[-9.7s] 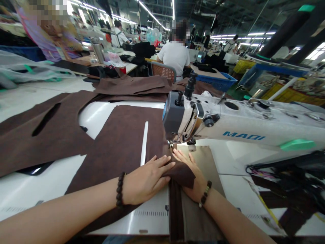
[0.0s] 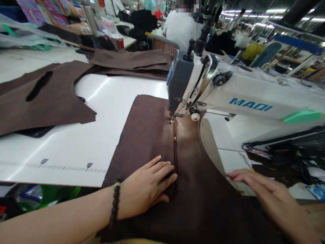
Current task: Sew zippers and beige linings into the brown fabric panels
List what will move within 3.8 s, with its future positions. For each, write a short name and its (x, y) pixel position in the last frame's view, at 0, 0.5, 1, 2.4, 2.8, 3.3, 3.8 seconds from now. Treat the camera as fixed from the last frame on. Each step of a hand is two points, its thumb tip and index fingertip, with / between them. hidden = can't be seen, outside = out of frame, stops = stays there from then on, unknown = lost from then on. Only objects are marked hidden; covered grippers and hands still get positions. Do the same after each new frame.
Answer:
brown fabric panel with pocket slit: (185, 173) (170, 157) (166, 152) (165, 143) (170, 149) (172, 146) (174, 146)
beige pocket lining with zipper: (211, 146) (209, 144) (208, 143) (206, 137) (206, 134) (206, 131) hidden
left hand: (173, 199)/(178, 177) (171, 200)/(177, 178) (174, 197)/(178, 176) (171, 174)/(174, 159) (170, 161)/(173, 149) (168, 148)/(173, 140) (169, 147)/(174, 138)

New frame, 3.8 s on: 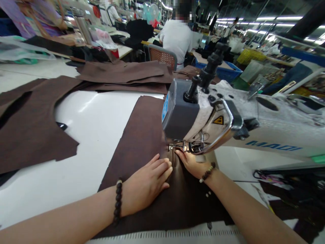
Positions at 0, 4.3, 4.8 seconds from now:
brown fabric panel with pocket slit: (175, 182) (219, 177) (215, 173)
left hand: (169, 185)/(174, 172) (161, 160)/(165, 160) (168, 166)/(166, 169)

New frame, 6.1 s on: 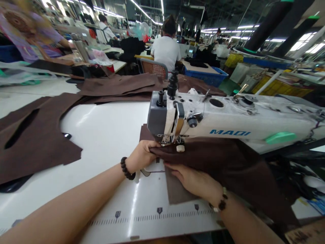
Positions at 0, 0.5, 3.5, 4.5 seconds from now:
brown fabric panel with pocket slit: (216, 156) (211, 162) (184, 162) (199, 158)
beige pocket lining with zipper: (180, 183) (207, 187) hidden hidden
left hand: (160, 153)/(164, 155) (165, 160)/(162, 163) (166, 165)/(162, 153) (165, 168)/(163, 152)
right hand: (173, 174)/(164, 166) (191, 198)/(184, 183) (181, 159)/(177, 148) (169, 158)/(165, 148)

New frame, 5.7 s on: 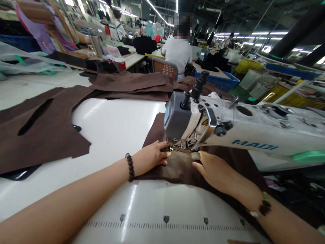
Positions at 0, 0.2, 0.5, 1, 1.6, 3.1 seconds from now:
brown fabric panel with pocket slit: (193, 169) (192, 197) (187, 207) (183, 205) (180, 202) outside
left hand: (168, 162)/(169, 156) (157, 156)/(159, 152) (173, 178)/(173, 161) (172, 183)/(172, 159) (169, 183)/(173, 160) outside
right hand: (195, 165)/(193, 157) (197, 184)/(186, 181) (182, 173)/(175, 161) (173, 168)/(173, 153) (172, 167)/(173, 152) (180, 196)/(171, 189)

